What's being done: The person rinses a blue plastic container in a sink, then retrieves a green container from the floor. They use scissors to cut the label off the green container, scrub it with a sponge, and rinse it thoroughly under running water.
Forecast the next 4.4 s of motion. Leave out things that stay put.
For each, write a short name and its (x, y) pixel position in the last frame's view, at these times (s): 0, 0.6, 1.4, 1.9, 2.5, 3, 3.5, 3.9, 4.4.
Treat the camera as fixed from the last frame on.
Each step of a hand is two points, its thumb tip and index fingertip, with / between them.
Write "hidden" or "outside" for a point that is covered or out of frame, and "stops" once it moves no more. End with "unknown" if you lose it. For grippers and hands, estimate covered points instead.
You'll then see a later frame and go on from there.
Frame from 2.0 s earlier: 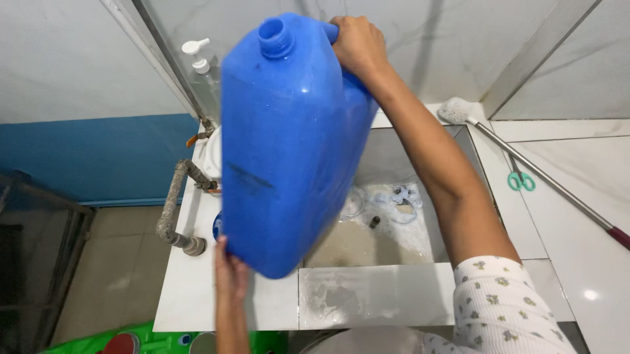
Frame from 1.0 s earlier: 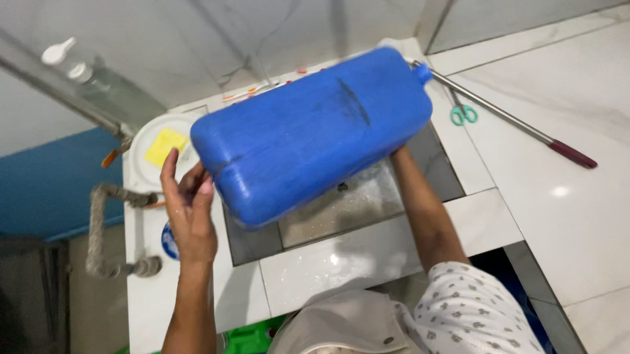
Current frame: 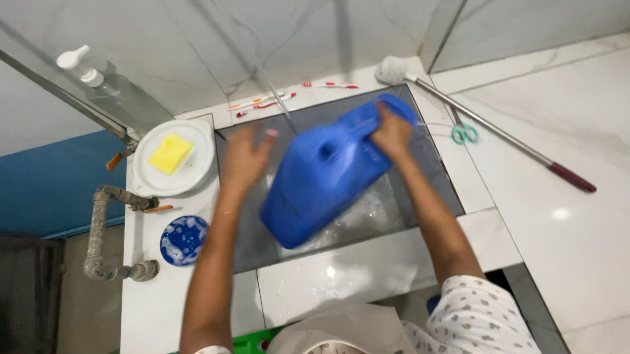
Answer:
blue plastic jerrycan: (330, 172) (310, 170) (323, 155) (315, 171) (285, 151) (236, 155) (219, 164) (223, 162) (201, 161)
left hand: (273, 135)/(258, 126) (289, 169)/(279, 170) (312, 125)/(300, 113) (286, 137)/(286, 152) (254, 193)/(268, 191) (196, 254)/(218, 241) (163, 269)/(193, 255) (167, 263)/(197, 249) (142, 279)/(168, 260)
right hand: (366, 125)/(383, 103) (286, 99)/(290, 104) (280, 89)/(277, 96) (284, 101)/(285, 103) (257, 115)/(248, 85) (223, 38)/(223, 19) (222, 39)/(228, 30) (221, 42)/(235, 29) (205, 45)/(218, 36)

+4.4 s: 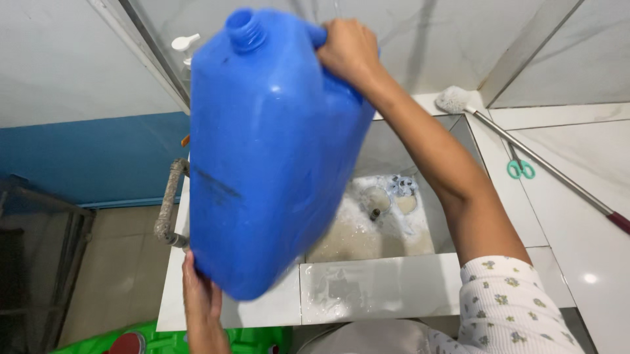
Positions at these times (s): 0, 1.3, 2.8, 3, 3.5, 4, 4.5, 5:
blue plastic jerrycan: (276, 152) (403, 145) (409, 144) (402, 145) (402, 146) (400, 147) (405, 141) (423, 115)
left hand: (193, 254)/(216, 242) (330, 106)/(322, 86) (190, 166)/(194, 165) (189, 169)/(188, 164) (195, 171)/(189, 167) (197, 173)/(187, 168) (246, 176)/(220, 162) (301, 152)/(297, 147)
right hand: (310, 49)/(322, 42) (398, 164)/(402, 148) (377, 175)/(377, 160) (378, 176)/(378, 161) (377, 178)/(377, 164) (373, 179)/(374, 168) (378, 175)/(378, 165) (400, 158)/(400, 150)

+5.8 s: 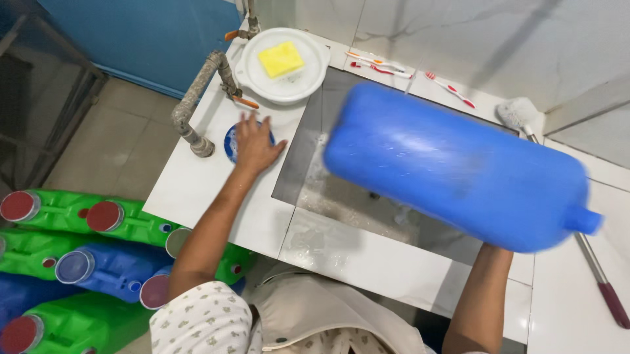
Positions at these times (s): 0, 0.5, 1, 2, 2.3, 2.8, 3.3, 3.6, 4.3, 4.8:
blue plastic jerrycan: (455, 167) (435, 213) (427, 225) stops
large round blue lid: (246, 144) (251, 141) (357, 125) (387, 113) (394, 89) (395, 84) (399, 114) (397, 84) (398, 98) (400, 117)
left hand: (286, 143)/(267, 117) (272, 157)/(251, 117) (344, 97)/(366, 116) (397, 94)/(396, 101) (391, 107)/(393, 102) (381, 119)/(391, 114) (398, 93)/(397, 95) (392, 110)/(395, 107) (383, 118)/(394, 112) (401, 86)/(398, 96)
right hand: (504, 175)/(506, 166) (469, 218)/(486, 220) (440, 124)/(438, 116) (414, 70)/(408, 73) (419, 61)/(411, 65) (422, 59)/(414, 63) (420, 62)/(414, 67) (417, 63)/(412, 66) stops

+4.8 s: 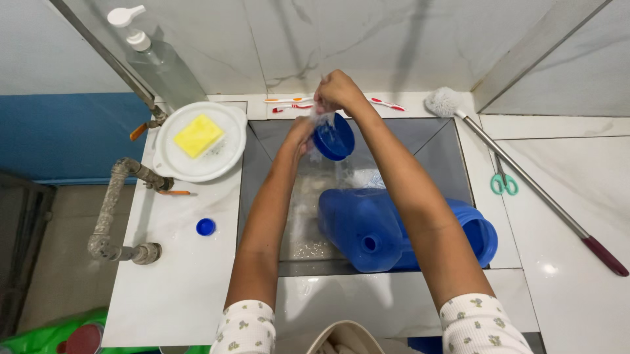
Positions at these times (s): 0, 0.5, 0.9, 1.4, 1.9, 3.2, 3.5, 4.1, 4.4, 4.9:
large round blue lid: (333, 137) (329, 109) (329, 117) (334, 115) (337, 122) (426, 159) (448, 172) (477, 200) (492, 220) (472, 243)
small blue screw cap: (206, 227) (206, 227) (206, 227) (207, 219) (302, 144) (332, 143) (346, 186) (367, 226) (382, 255) (380, 254)
left hand: (320, 110)/(323, 118) (315, 137)/(322, 126) (254, 191)/(252, 185) (221, 225)/(215, 214) (304, 129)/(306, 136) (332, 130)/(335, 129) (346, 184)/(347, 172) (369, 239)/(347, 252) (386, 269)/(378, 229) (377, 255)/(367, 241)
right hand: (322, 92)/(317, 98) (335, 137)/(328, 130) (339, 146)/(325, 140) (337, 147)/(331, 144) (348, 156)/(334, 147) (452, 158)/(449, 158) (472, 171)/(474, 167) (511, 204)/(507, 201) (528, 221)/(511, 214) (488, 236)/(486, 215)

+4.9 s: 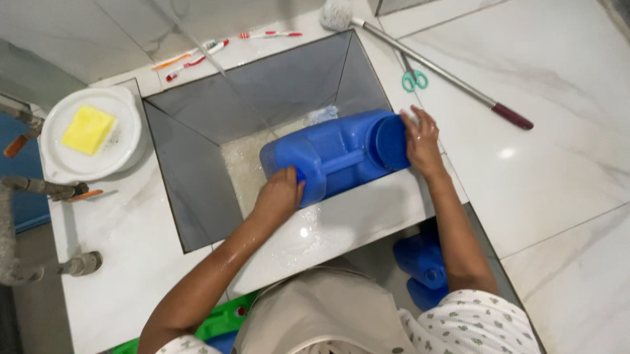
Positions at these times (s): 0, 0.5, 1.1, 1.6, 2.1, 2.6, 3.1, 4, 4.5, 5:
blue plastic jerrycan: (335, 155) (335, 155) (328, 145) (316, 128) (250, 141) (258, 121) (247, 132) (243, 144) (223, 222) outside
large round blue lid: (396, 142) (389, 143) (391, 132) (353, 97) (201, 99) (260, 72) (251, 78) (305, 114) (259, 154) outside
small blue screw cap: (299, 179) (293, 176) (289, 165) (244, 142) (195, 120) (153, 101) (153, 122) (153, 171) (111, 322) hidden
left hand: (306, 182)/(295, 173) (304, 183)/(291, 178) (341, 173)/(346, 155) (331, 137)/(317, 128) (235, 145)/(227, 153) (248, 92)/(231, 74) (245, 107)/(245, 115) (158, 117)/(130, 111) (241, 186)/(233, 181) outside
right hand: (406, 129)/(400, 110) (375, 128)/(400, 113) (381, 146)/(392, 117) (341, 123)/(339, 93) (213, 54)/(210, 56) (209, 49)/(209, 55) (216, 46)/(225, 55) (276, 122)/(283, 105) (326, 93)/(325, 75) (262, 183)/(253, 160)

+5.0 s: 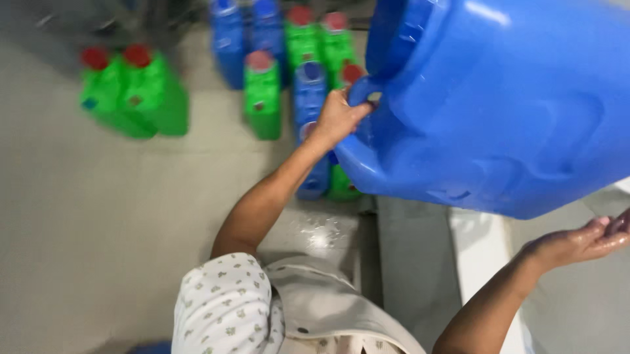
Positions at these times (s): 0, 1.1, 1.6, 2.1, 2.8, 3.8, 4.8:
blue plastic jerrycan: (487, 103) (71, 118) (60, 99) (52, 69) (52, 69) hidden hidden
large round blue lid: (396, 34) (65, 194) (86, 192) (102, 198) hidden hidden hidden
small blue screw cap: hidden (108, 153) (103, 135) (79, 79) (79, 79) hidden hidden
green jerrycan with red lid: (262, 96) (262, 96) (262, 96) (262, 96) (230, 117) (527, 205) (520, 326)
left hand: (374, 105)/(372, 99) (131, 190)/(131, 194) (142, 184)/(146, 189) (222, 136)/(229, 142) (229, 124)/(228, 127) (435, 148)/(444, 126) (491, 297)/(509, 294)
right hand: (605, 217)/outside (263, 141)/(258, 134) (289, 152)/(284, 147) (296, 131)/(293, 123) (320, 138)/(318, 130) outside outside

